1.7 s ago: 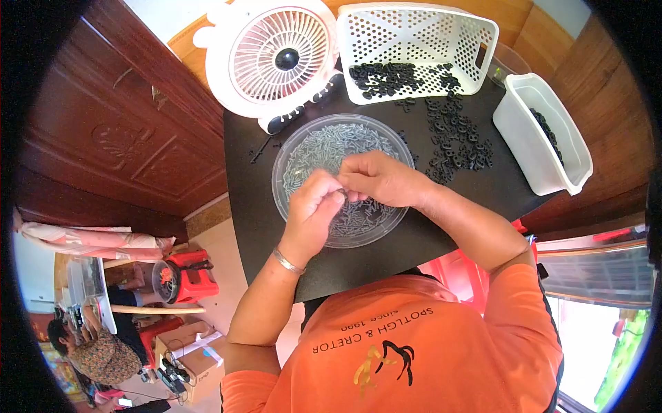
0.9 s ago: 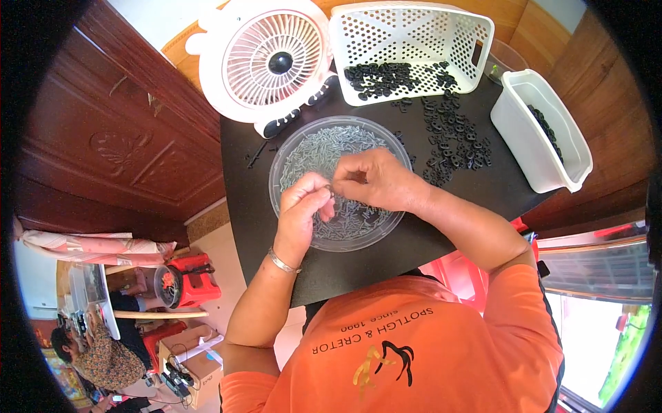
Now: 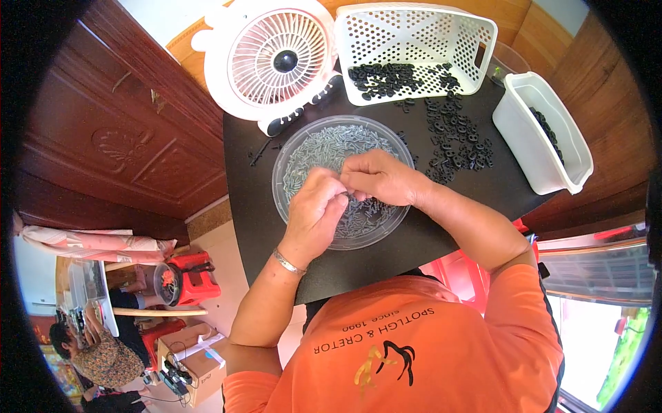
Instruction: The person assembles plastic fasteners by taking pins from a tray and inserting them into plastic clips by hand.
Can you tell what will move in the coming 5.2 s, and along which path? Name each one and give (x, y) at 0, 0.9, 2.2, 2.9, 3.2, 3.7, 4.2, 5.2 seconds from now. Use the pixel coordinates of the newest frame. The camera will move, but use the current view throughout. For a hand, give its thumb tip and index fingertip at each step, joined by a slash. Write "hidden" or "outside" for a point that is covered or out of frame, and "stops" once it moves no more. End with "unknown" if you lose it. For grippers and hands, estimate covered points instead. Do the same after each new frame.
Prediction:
black plastic clip piece: (345, 194) (339, 194) (340, 190) (335, 191) (324, 187) (314, 178) (301, 173) (304, 173)
left hand: (342, 198)/(343, 193) (332, 191)/(336, 197) (338, 194)/(339, 200) (330, 188)/(335, 195) (319, 184)/(324, 190) (310, 180)/(315, 182) (296, 172)/(301, 174) (300, 172)/(304, 177)
right hand: (346, 180)/(351, 191) (346, 189)/(349, 192) (340, 181)/(351, 190) (342, 187)/(345, 187) (344, 180)/(349, 181) (319, 317)/(302, 333) unknown

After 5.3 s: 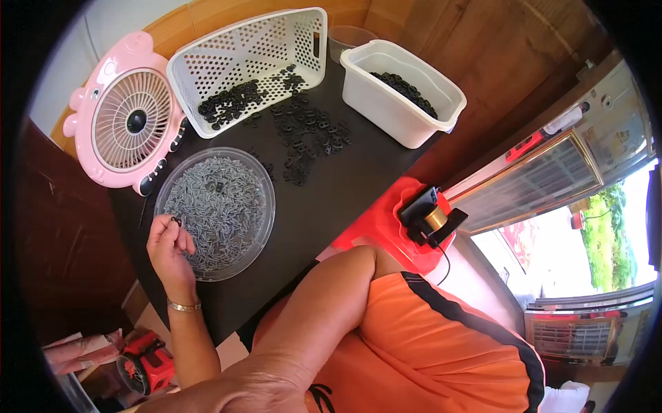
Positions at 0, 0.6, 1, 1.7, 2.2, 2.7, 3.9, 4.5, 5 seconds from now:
black plastic clip piece: (176, 220) (181, 226) (230, 249) (246, 251) (246, 251) (247, 252) (249, 265) (245, 271) (233, 272)
left hand: (171, 221)/(176, 223) (176, 229)/(183, 230) (227, 250)/(233, 252) (244, 254)/(245, 256) (245, 254)/(246, 258) (248, 254)/(247, 259) (250, 271)/(247, 272) (246, 272)/(244, 280) (233, 277)/(236, 281)

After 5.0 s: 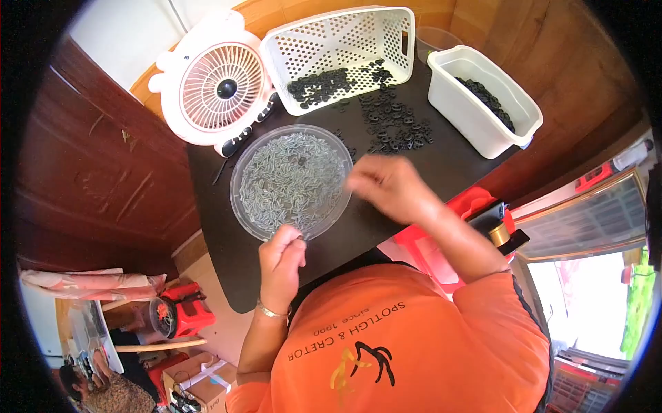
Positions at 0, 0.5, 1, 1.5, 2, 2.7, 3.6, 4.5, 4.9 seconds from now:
black plastic clip piece: (301, 239) (284, 247) (291, 238) (298, 224) (294, 234) (298, 227) (303, 229) (305, 229) (307, 233)
black plastic clip piece: hidden hidden (368, 117) (309, 201) (307, 230) (304, 214) (306, 218) (312, 229) (313, 231)
left hand: (300, 243)/(302, 247) (279, 249)/(283, 256) (288, 241)/(291, 248) (291, 224)/(300, 228) (283, 234)/(293, 238) (296, 230)/(301, 237) (301, 232)/(304, 238) (301, 232)/(310, 237) (300, 229)/(314, 232)
right hand: (355, 183)/(359, 181) (372, 120)/(376, 112) (372, 123)/(371, 115) (318, 204)/(307, 192) (317, 236)/(306, 226) (312, 213)/(308, 207) (314, 218)/(309, 212) (319, 240)/(310, 224) (314, 240)/(305, 224)

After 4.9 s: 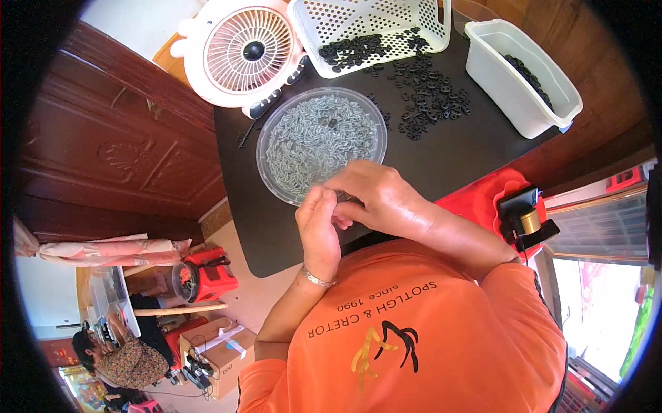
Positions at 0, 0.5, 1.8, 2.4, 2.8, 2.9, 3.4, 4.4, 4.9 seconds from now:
black plastic clip piece: hidden hidden hidden (340, 164) (330, 194) (331, 196) (311, 202) (315, 166) (317, 149)
left hand: (326, 192)/(341, 196) (323, 198)/(342, 205) (313, 197)/(328, 196) (325, 188)/(349, 190) (324, 197)/(341, 201) (326, 198)/(341, 203) (308, 204)/(315, 215) (321, 155)/(318, 155) (311, 152)/(319, 162)
right hand: (340, 205)/(332, 187) (340, 210)/(336, 202) (404, 97)/(409, 91) (346, 155)/(348, 154) (338, 193)/(336, 191) (339, 195)/(335, 193) (334, 141)/(333, 134) (329, 146)/(329, 144) (323, 144)/(328, 143)

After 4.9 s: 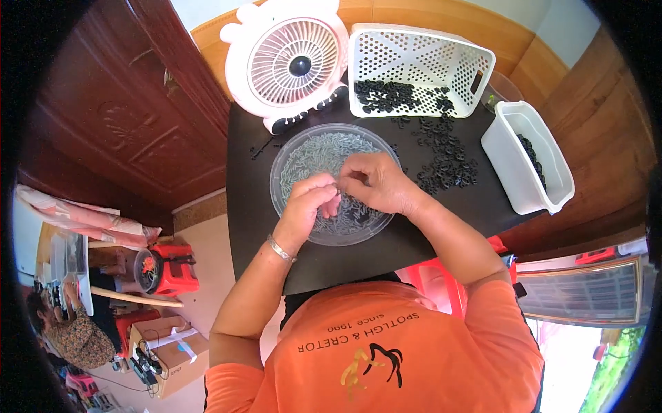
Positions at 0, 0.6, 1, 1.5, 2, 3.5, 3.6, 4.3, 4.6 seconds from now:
black plastic clip piece: (337, 188) (330, 184) (332, 184) (334, 188) (322, 184) (315, 174) (316, 174) (315, 179) (318, 182)
black plastic clip piece: hidden hidden hidden hidden hidden (375, 135) (358, 139) (326, 177) (332, 167)
left hand: (331, 189)/(335, 200) (328, 186)/(332, 196) (330, 188)/(330, 196) (334, 194)/(333, 204) (320, 189)/(322, 198) (312, 175)/(318, 186) (313, 175)/(319, 186) (308, 177)/(314, 188) (313, 179)/(318, 190)
right hand: (345, 184)/(349, 184) (344, 185)/(347, 188) (345, 183)/(345, 182) (346, 188)/(348, 187) (394, 138)/(397, 138) (381, 139)/(379, 129) (365, 145)/(361, 133) (330, 182)/(326, 178) (337, 165)/(334, 167)

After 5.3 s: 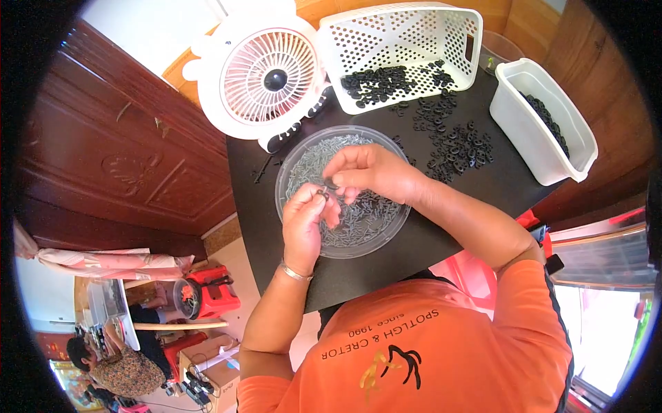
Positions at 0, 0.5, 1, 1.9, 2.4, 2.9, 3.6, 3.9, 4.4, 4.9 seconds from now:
left hand: (319, 195)/(328, 202) (321, 195)/(329, 204) (321, 195)/(328, 203) (319, 194)/(329, 202) (319, 189)/(335, 191) (313, 192)/(331, 190) (313, 195)/(333, 195) (305, 192)/(322, 189) (291, 185)/(306, 183) (299, 184)/(312, 183)
right hand: (336, 181)/(328, 178) (337, 184)/(328, 177) (336, 184)/(330, 179) (332, 202)/(327, 181) (334, 205)/(327, 187) (331, 206)/(319, 188) (330, 204)/(328, 194) (464, 89)/(470, 73) (543, 80)/(547, 69) (362, 167)/(357, 158)

